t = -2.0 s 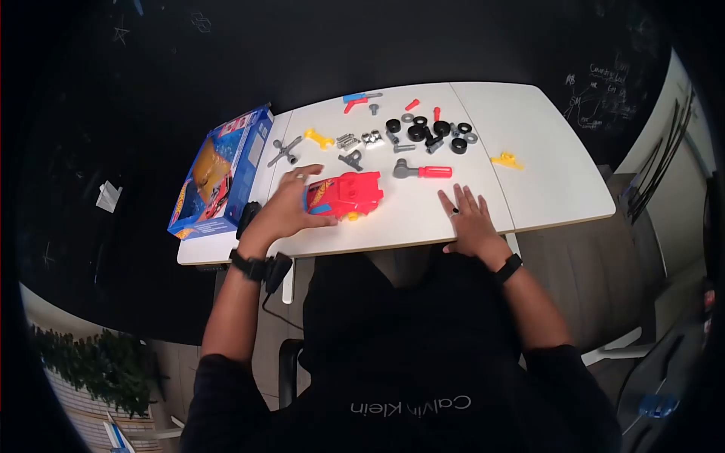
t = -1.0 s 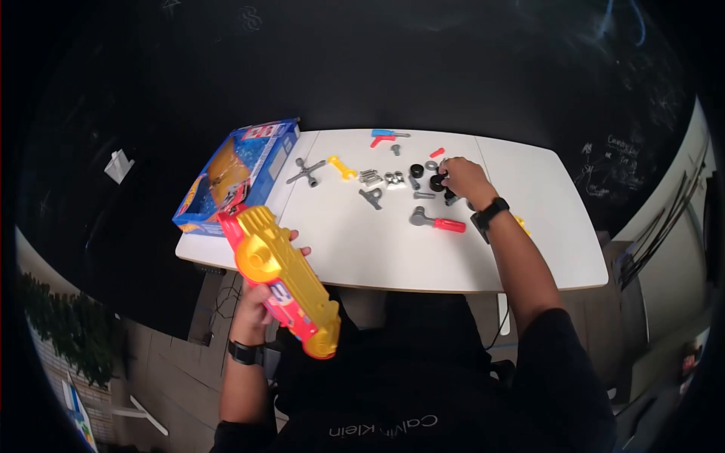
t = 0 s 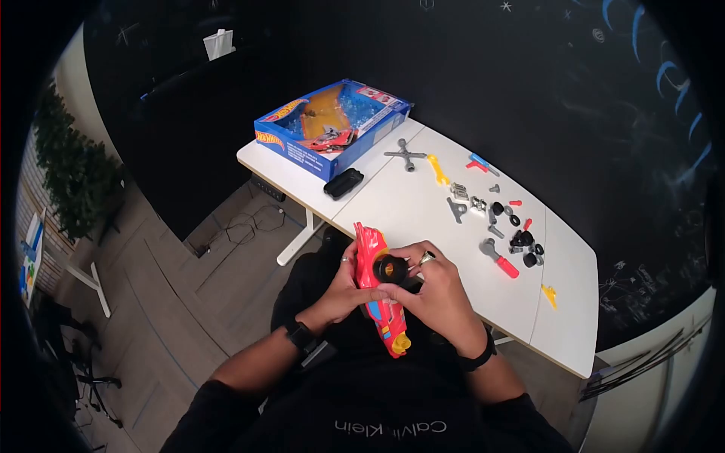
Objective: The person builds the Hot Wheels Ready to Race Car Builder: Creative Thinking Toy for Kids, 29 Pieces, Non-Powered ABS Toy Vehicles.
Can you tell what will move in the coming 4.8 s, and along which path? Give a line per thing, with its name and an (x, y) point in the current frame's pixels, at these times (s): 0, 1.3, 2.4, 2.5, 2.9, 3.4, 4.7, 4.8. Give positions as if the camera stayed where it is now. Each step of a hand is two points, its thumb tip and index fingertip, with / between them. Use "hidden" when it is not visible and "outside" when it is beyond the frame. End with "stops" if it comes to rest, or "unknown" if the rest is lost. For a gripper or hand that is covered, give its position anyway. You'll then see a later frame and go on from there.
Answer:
red and yellow toy car body: (382, 292) (384, 304) stops
large black toy wheel: (390, 270) (390, 288) (397, 286) (395, 285) (397, 286) (393, 283) (387, 284) (387, 284)
black hubcap ring: (514, 220) (530, 228) (400, 283) (397, 283) (398, 285) (388, 284) (381, 287) (379, 286)
left hand: (387, 290)/(368, 234) (382, 277)/(380, 253) (383, 272)/(385, 258) (383, 271)/(385, 257) (388, 279)/(385, 256) (389, 284)/(388, 257) (386, 278)/(383, 263) (386, 278)/(385, 263)
right hand: (384, 288)/(391, 255) (525, 228)/(528, 224) (394, 296)/(400, 269) (392, 298)/(398, 272) (395, 292)/(397, 272) (401, 288)/(407, 273) (541, 285)/(549, 283) (546, 285)/(554, 282)

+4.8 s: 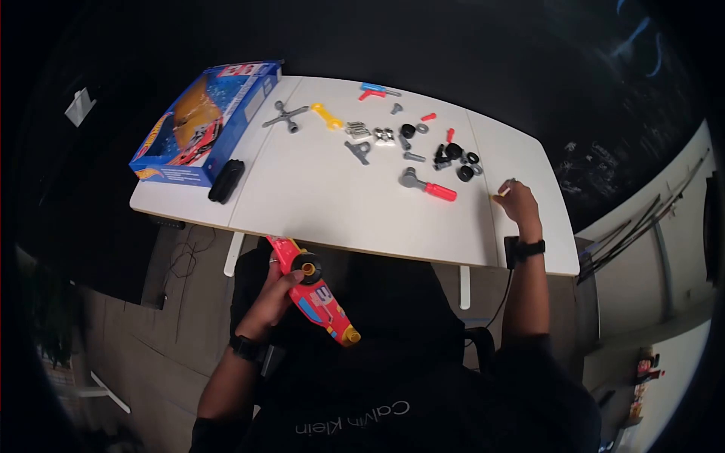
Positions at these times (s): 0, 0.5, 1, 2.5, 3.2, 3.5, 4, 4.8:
red and yellow toy car body: (313, 292) (313, 291) (315, 291) (315, 291) (328, 289) (346, 288) (365, 288) (357, 290)
large black toy wheel: (307, 268) (307, 268) (311, 268) (316, 262) (332, 262) (357, 266) (378, 268) (368, 270)
black toy screw: (439, 152) (439, 152) (437, 140) (308, 264) (330, 263) (358, 271) (382, 273) (370, 274)
left hand: (297, 267)/(296, 246) (298, 267)/(299, 249) (300, 268)/(292, 242) (302, 260)/(295, 245) (319, 259)/(310, 242) (346, 265)/(331, 228) (370, 275)/(359, 231) (363, 291)/(348, 234)
right hand: (494, 196)/(502, 189) (467, 158)/(464, 149) (437, 146)/(438, 142) (308, 276)/(317, 262) (346, 266)/(332, 261) (364, 279)/(369, 270) (386, 277)/(389, 272) (380, 289)/(369, 273)

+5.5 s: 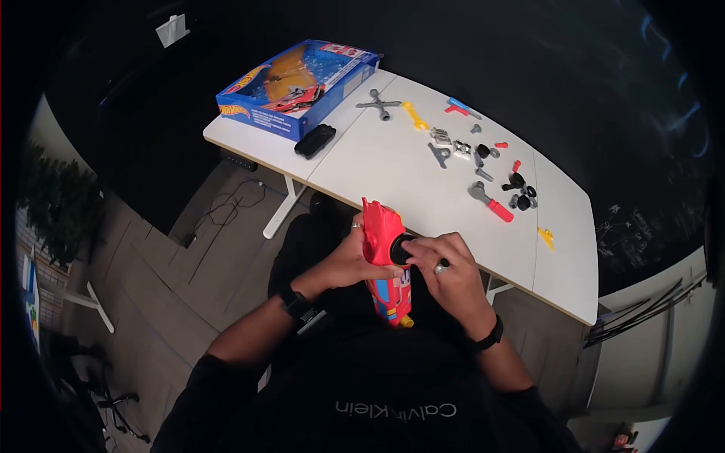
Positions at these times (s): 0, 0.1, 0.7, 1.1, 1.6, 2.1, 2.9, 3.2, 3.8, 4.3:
red and yellow toy car body: (386, 264) (384, 264) (377, 263) (371, 249) (378, 239) (373, 257) (384, 260) (386, 266) (386, 262) (390, 255)
large black toy wheel: (402, 250) (400, 249) (391, 246) (368, 249) (327, 221) hidden hidden hidden hidden hidden
large black toy wheel: (517, 180) (517, 180) (517, 180) (517, 180) (517, 180) (517, 180) (423, 220) (398, 232) (387, 233) (388, 231)
black toy screw: (407, 250) (404, 250) (398, 248) (367, 253) hidden hidden hidden hidden hidden hidden
left hand: (395, 268)/(384, 210) (392, 269)/(381, 211) (389, 268)/(374, 214) (382, 270)/(353, 184) (352, 212)/(358, 198) (336, 195)/(380, 201) (370, 216)/(380, 201) (367, 220)/(383, 202) (368, 235)/(381, 199) (374, 232)/(380, 197)
right hand: (415, 257)/(411, 243) (411, 257)/(405, 245) (404, 252)/(398, 242) (401, 258)/(419, 223) (393, 285)/(414, 265) (515, 183)/(524, 177) (426, 244)/(426, 196) (395, 260)/(404, 214) (521, 182)/(523, 179) (529, 194)/(533, 183)

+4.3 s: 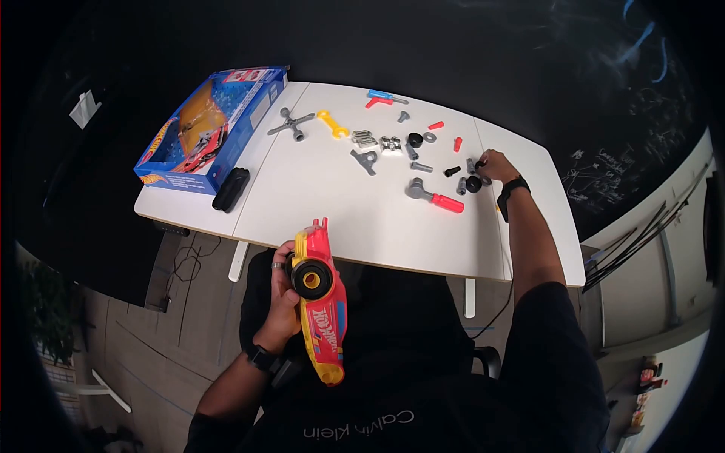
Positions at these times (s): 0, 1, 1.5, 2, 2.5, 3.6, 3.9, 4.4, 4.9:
large black toy wheel: (312, 280) (319, 281) (321, 281) (319, 282) (319, 281) (311, 259) (323, 258) stops
black hubcap ring: (480, 165) (316, 285) (318, 286) (318, 289) (320, 283) (311, 259) (323, 258) stops
black toy screw: (452, 171) (452, 171) (452, 171) (452, 171) (452, 171) (451, 144) (346, 236) (330, 264) (309, 272)
left hand: (292, 292)/(298, 241) (299, 288)/(304, 242) (304, 291)/(305, 243) (308, 294)/(296, 242) (309, 291)/(298, 246) (289, 269)/(296, 242) (304, 266)/(297, 239) (316, 277)/(294, 243) (316, 275)/(291, 242)
right hand: (479, 169)/(480, 156) (325, 304)/(315, 263) (330, 309)/(312, 272) (300, 314)/(351, 293) (377, 207)/(390, 211) (453, 152)/(449, 144) (385, 228)/(359, 215) (345, 267)/(349, 261) (344, 273)/(311, 260)

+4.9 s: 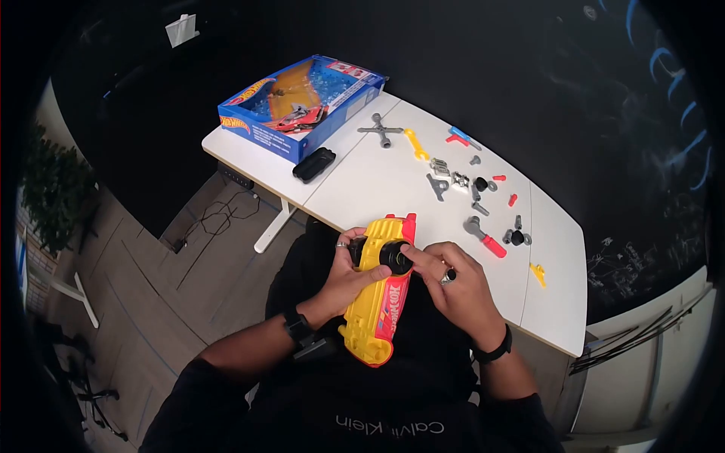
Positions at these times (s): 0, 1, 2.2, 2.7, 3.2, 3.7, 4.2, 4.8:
red and yellow toy car body: (378, 291) (394, 292) (401, 285) (399, 263) (409, 257) (398, 249) (393, 241) (392, 239)
large black toy wheel: (357, 251) (374, 251) (376, 249) (364, 236) hidden hidden hidden hidden
large black toy wheel: (395, 257) (411, 264) (419, 267) (407, 243) (377, 246) (353, 236) (350, 230) (350, 230)
small black toy wheel: (517, 238) (517, 238) (517, 238) (517, 238) (517, 238) (519, 239) (531, 228) (441, 259)
black hubcap ring: (399, 257) (414, 264) (424, 268) (409, 244) (377, 246) (353, 236) (349, 229) (349, 229)
black toy screw: (402, 256) (416, 264) (434, 270) (410, 244) (377, 246) (353, 235) (348, 228) (349, 229)
left hand: (388, 265)/(368, 230) (404, 273)/(382, 229) (416, 283)/(387, 226) (401, 264)/(366, 211) (370, 253)/(374, 225) (351, 237)/(371, 221) (349, 232)/(365, 216) (348, 231)/(362, 212)
right hand: (422, 268)/(406, 247) (437, 281)/(443, 270) (438, 276)/(444, 261) (400, 306)/(417, 273) (432, 291)/(451, 254) (522, 238)/(527, 230) (526, 232)/(532, 226) (445, 274)/(458, 245)

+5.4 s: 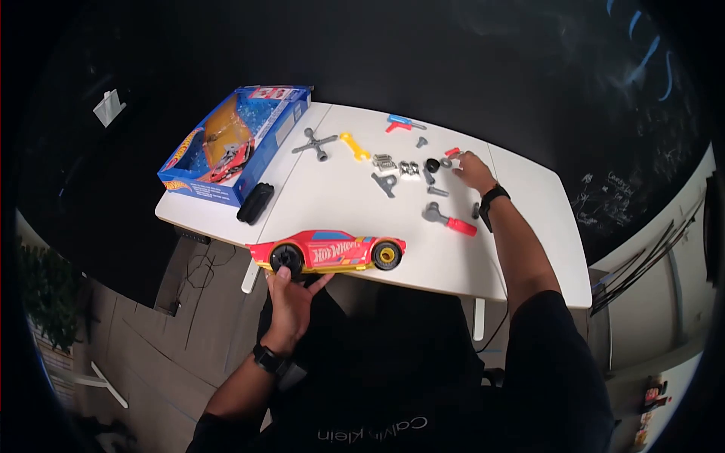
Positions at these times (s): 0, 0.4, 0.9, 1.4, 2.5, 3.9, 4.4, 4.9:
small black toy wheel: (386, 255) (380, 249) (380, 247) (376, 251) (377, 254) (377, 267) stops
gray hubcap ring: (446, 162) (446, 162) (407, 172) (369, 253) (369, 258) (371, 271) stops
right hand: (455, 168)/(451, 158) (451, 170)/(451, 162) (419, 180)/(420, 170) (382, 259)/(377, 233) (384, 257)/(371, 242) (387, 273)/(384, 267) (398, 267)/(385, 266) (392, 271)/(382, 266)

